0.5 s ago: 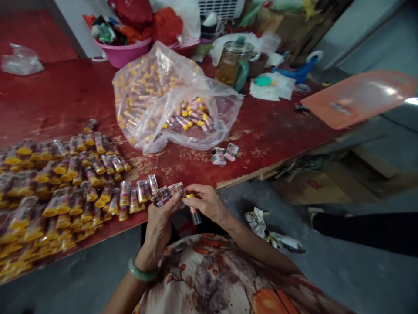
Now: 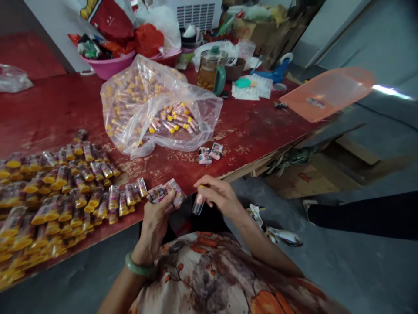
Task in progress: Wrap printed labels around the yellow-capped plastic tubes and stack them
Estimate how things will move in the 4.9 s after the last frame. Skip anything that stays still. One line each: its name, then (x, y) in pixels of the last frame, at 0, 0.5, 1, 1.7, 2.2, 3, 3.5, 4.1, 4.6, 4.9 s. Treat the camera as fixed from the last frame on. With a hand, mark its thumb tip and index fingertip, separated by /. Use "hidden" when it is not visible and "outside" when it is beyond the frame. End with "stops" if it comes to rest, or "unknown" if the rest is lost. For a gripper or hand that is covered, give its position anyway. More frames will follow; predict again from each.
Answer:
stack of printed label sleeves: (165, 193) (167, 194) (164, 196) (166, 203) (163, 204) (126, 235) (124, 223) (148, 198) (151, 195) (153, 194)
yellow-capped plastic tube: (199, 201) (204, 205) (193, 211) (183, 197) (178, 198) (119, 159) (118, 162) stops
yellow-capped plastic tube: hidden hidden hidden hidden hidden hidden hidden (193, 127) (182, 212) (186, 206)
left hand: (177, 191)/(172, 188) (178, 189)/(177, 192) (178, 196)/(178, 196) (183, 207)/(183, 200) (179, 206)/(181, 204) (126, 223)/(139, 220) (130, 215)/(137, 213) (155, 195)/(154, 191) (164, 192)/(161, 192) (163, 192)/(159, 190)
right hand: (199, 190)/(196, 189) (208, 211)/(211, 204) (194, 221)/(192, 215) (194, 212)/(185, 206) (185, 207)/(185, 195) (114, 161)/(119, 159) (151, 156)/(151, 155) (187, 136)/(188, 129) (169, 199)/(172, 204) (178, 194)/(179, 198)

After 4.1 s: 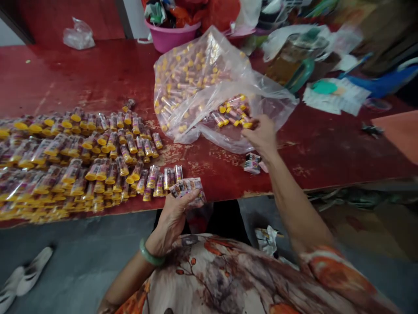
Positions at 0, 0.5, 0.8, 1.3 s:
stack of printed label sleeves: (188, 189) (194, 187) (196, 188) (198, 186)
yellow-capped plastic tube: (251, 125) (223, 216) (232, 213) (240, 211)
left hand: (199, 189)/(194, 183) (209, 190)/(203, 187) (209, 189)/(201, 184) (211, 186)/(205, 184)
right hand: (241, 133)/(243, 125) (210, 198)/(212, 204) (226, 197)/(224, 201) (241, 214)/(242, 207)

